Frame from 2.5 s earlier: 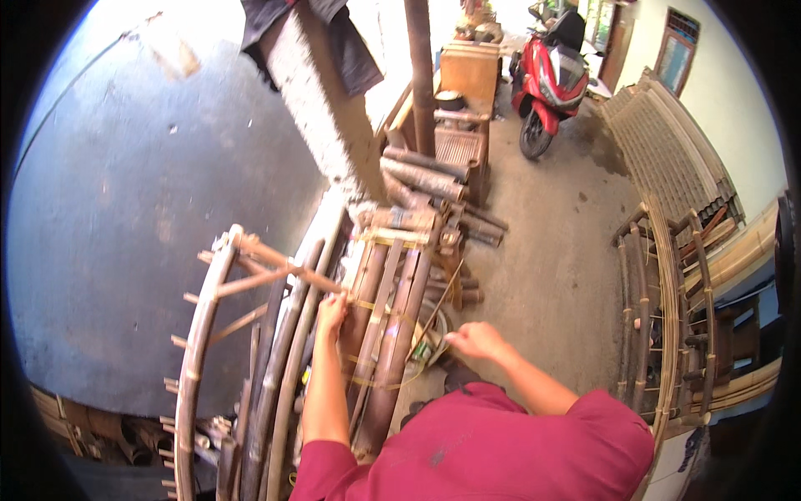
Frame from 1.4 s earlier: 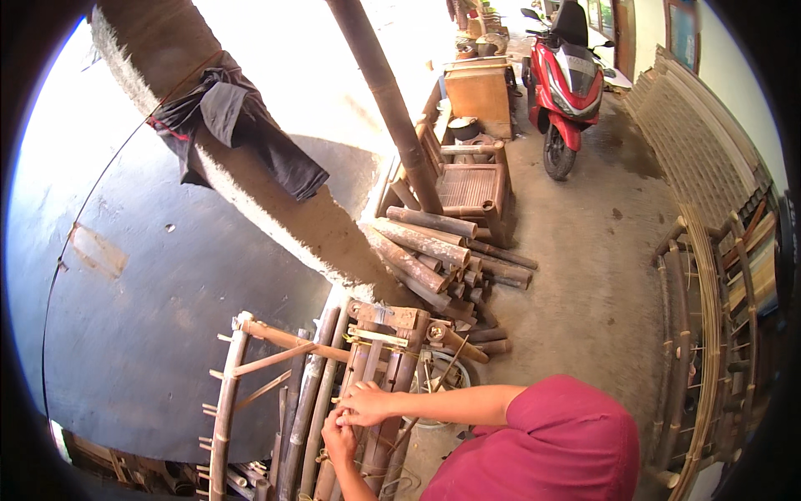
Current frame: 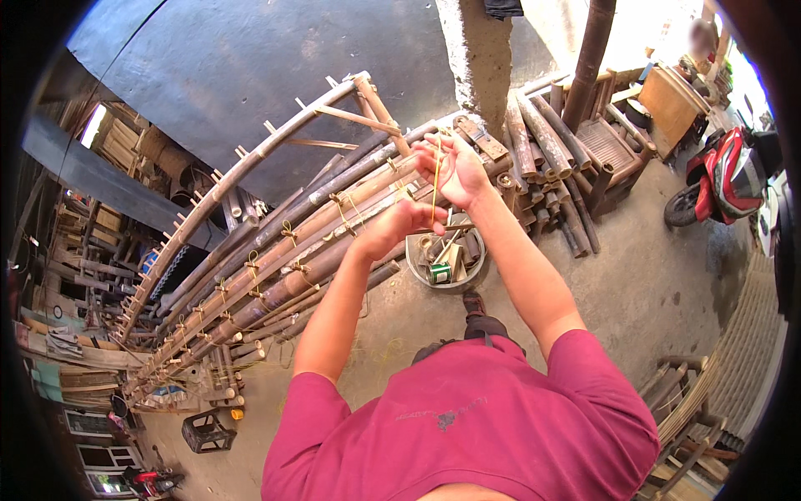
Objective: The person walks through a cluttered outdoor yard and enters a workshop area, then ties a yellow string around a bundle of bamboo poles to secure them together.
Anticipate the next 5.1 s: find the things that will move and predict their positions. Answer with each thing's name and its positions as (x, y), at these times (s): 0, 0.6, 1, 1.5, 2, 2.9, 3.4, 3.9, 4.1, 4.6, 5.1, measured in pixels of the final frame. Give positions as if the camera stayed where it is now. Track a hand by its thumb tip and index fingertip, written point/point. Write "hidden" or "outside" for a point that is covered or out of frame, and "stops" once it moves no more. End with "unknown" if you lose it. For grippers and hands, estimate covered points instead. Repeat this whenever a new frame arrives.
yellow string: (437, 182) (453, 205) (522, 331) (420, 184) (403, 200) (399, 191) (400, 190) (400, 200) (397, 196) (392, 192) (392, 192)
yellow string: (454, 151) (454, 151) (454, 151) (454, 151) (454, 151) (454, 151) (454, 151) (454, 151) (454, 151) (454, 154) (463, 164)
left hand: (387, 188)/(437, 195) (161, 272)/(161, 271) (205, 437)/(205, 441) (379, 200)/(373, 188) (392, 200)/(386, 195) (396, 186)/(397, 189) (397, 187)/(400, 191) (389, 168)/(393, 171) (382, 155)/(383, 159) (432, 135)/(429, 144) (435, 150)/(444, 154)
right hand: (440, 144)/(423, 144) (614, 158)/(608, 144) (589, 254)/(585, 255) (418, 187)/(426, 179) (421, 189)/(426, 186) (399, 175)/(398, 177) (399, 175)/(403, 176) (404, 225)/(411, 226) (403, 227)/(408, 226) (466, 191)/(480, 184) (470, 197)/(469, 203)

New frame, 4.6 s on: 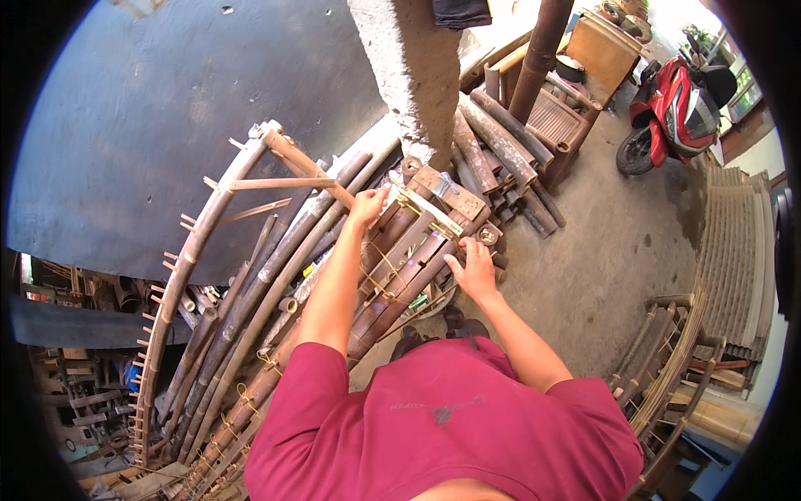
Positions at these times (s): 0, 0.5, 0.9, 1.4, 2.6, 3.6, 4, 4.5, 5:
yellow string: (425, 215) (445, 233) (443, 234) (436, 232) (497, 239) (574, 364) (440, 237) (419, 219) (414, 207)
left hand: (388, 189)/(385, 198) (407, 226)/(418, 227) (431, 237)/(431, 216) (429, 241)/(424, 219) (381, 263)/(479, 187) outside (461, 331)/(451, 298) (421, 236)/(410, 230) (427, 223)/(418, 223)
right hand: (452, 258)/(465, 245) (454, 258)/(453, 262) (458, 247)/(455, 254) (456, 237)/(454, 244) (524, 242)/(495, 259) (613, 215)/(604, 211) (457, 227)/(456, 213) (430, 225)/(430, 222) (412, 198)/(409, 201)

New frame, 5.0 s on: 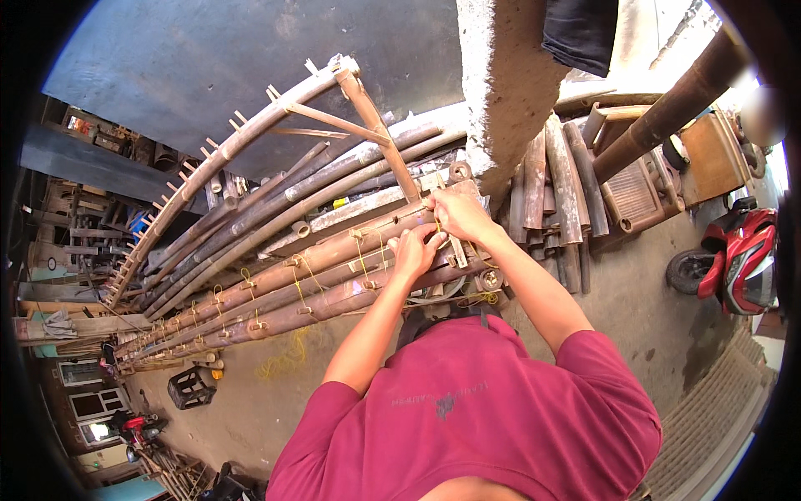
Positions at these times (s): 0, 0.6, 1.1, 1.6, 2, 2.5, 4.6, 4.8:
yellow string: (434, 219) (437, 220) (446, 245) (433, 229) (453, 237) stops
yellow string: (252, 296) (252, 296) (252, 296) (252, 296) (252, 296) (254, 314) (296, 317) (255, 316)
left hand: (443, 237)/(436, 231) (436, 229)/(436, 229) (428, 199)/(433, 203) (396, 175)/(391, 170) (249, 240)/(245, 247) (244, 293)/(246, 299) (214, 404)/(210, 389) (252, 357)/(251, 338)
right hand: (439, 208)/(435, 208) (445, 223)/(447, 223) (447, 298)/(454, 298) (456, 290)/(458, 288) (322, 319)/(327, 312) (274, 331)/(278, 326) (366, 358)/(377, 350) (276, 317)/(290, 311)

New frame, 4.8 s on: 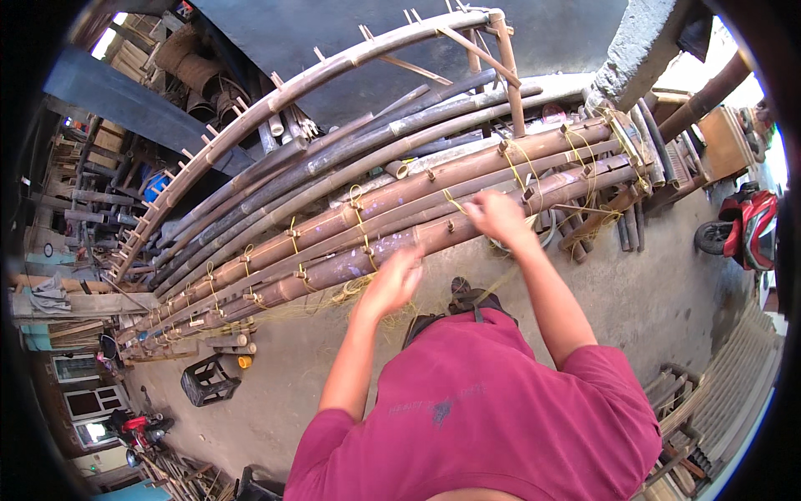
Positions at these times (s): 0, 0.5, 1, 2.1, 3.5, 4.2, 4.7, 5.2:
yellow string: (454, 202) (434, 195) (434, 192) (433, 203) (452, 188) stops
yellow string: (362, 225) (362, 225) (362, 225) (362, 225) (345, 217) (365, 364) (438, 219) (361, 232)
left hand: (415, 278)/(412, 251) (434, 204)/(428, 193) (434, 193)/(434, 192) (421, 144)/(418, 145) (333, 212)/(340, 205) (99, 342)/(92, 330) (261, 398)/(249, 383) (362, 239)/(359, 225)
right hand: (469, 211)/(479, 207) (435, 178)/(440, 178) (444, 187)/(441, 184) (438, 257)/(442, 256) (339, 212)/(336, 218) (662, 275)/(667, 258) (542, 289)/(556, 280) (368, 235)/(373, 236)

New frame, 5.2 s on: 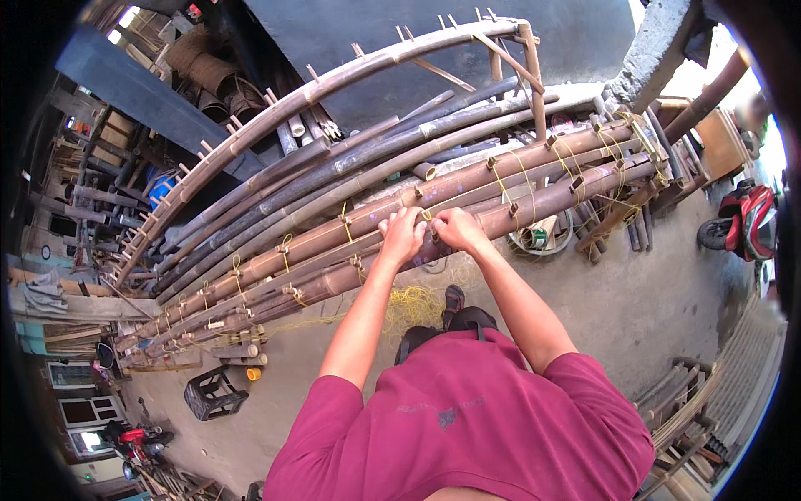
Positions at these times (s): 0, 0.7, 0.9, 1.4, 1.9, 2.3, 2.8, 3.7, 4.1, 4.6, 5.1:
yellow string: (425, 217) (426, 207) (423, 206) (434, 222) (414, 201) (433, 207) stops
yellow string: (349, 235) (349, 235) (349, 235) (349, 235) (350, 237) (351, 237) (346, 245) (293, 388) (254, 364) (487, 311) (373, 241)
left hand: (424, 224)/(420, 211) (426, 208)/(424, 210) (425, 209)/(424, 208) (423, 209)/(422, 211) (407, 155)/(404, 155) (353, 205)/(346, 214) (338, 226)/(349, 226) (233, 352)/(319, 267) (115, 291)/(112, 284) (204, 430)/(201, 427) (344, 253)/(338, 236)
right hand: (433, 220)/(434, 223) (435, 202)/(435, 202) (430, 202)/(432, 203) (432, 265)/(440, 267) (437, 252)/(437, 257) (355, 276)/(374, 264) (362, 261)/(360, 263) (390, 411)/(346, 413) (635, 249)/(642, 233) (528, 357)/(528, 356) (385, 241)/(395, 236)

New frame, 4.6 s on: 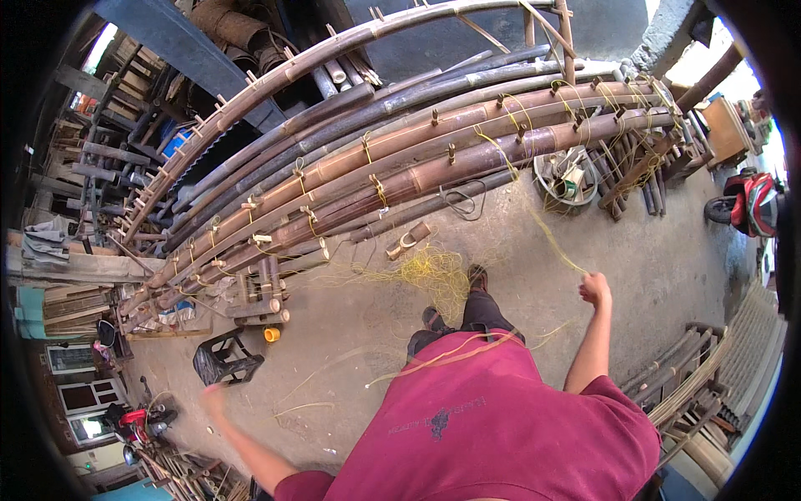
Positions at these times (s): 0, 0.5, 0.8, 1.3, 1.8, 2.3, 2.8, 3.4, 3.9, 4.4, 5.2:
yellow string: (544, 229) (470, 129) (436, 139) (443, 116) (443, 119) (453, 139) (435, 124) (443, 121) (443, 121) (443, 121) hidden
yellow string: (372, 169) (372, 169) (372, 169) (372, 169) (372, 169) (372, 169) (372, 169) (366, 155) (357, 151) (350, 139) (466, 350)
left hand: (222, 388)/(217, 386) (429, 149)/(424, 133) (433, 153)/(430, 147) (440, 139)/(436, 140) (438, 138)/(436, 141) (442, 138)/(441, 143) (419, 100)/(416, 101) (358, 133)/(349, 144) (361, 161)/(374, 153) (315, 200)/(388, 189) (101, 432)/(95, 435)
right hand: (584, 274)/(581, 276) (467, 142)/(476, 139) (446, 150)/(445, 147) (445, 119)/(442, 121) (444, 130)/(447, 133) (451, 189)/(457, 193) (510, 158)/(502, 162) (382, 195)/(396, 188) (370, 154)/(375, 156) (374, 124)/(351, 134) (637, 210)/(635, 196)

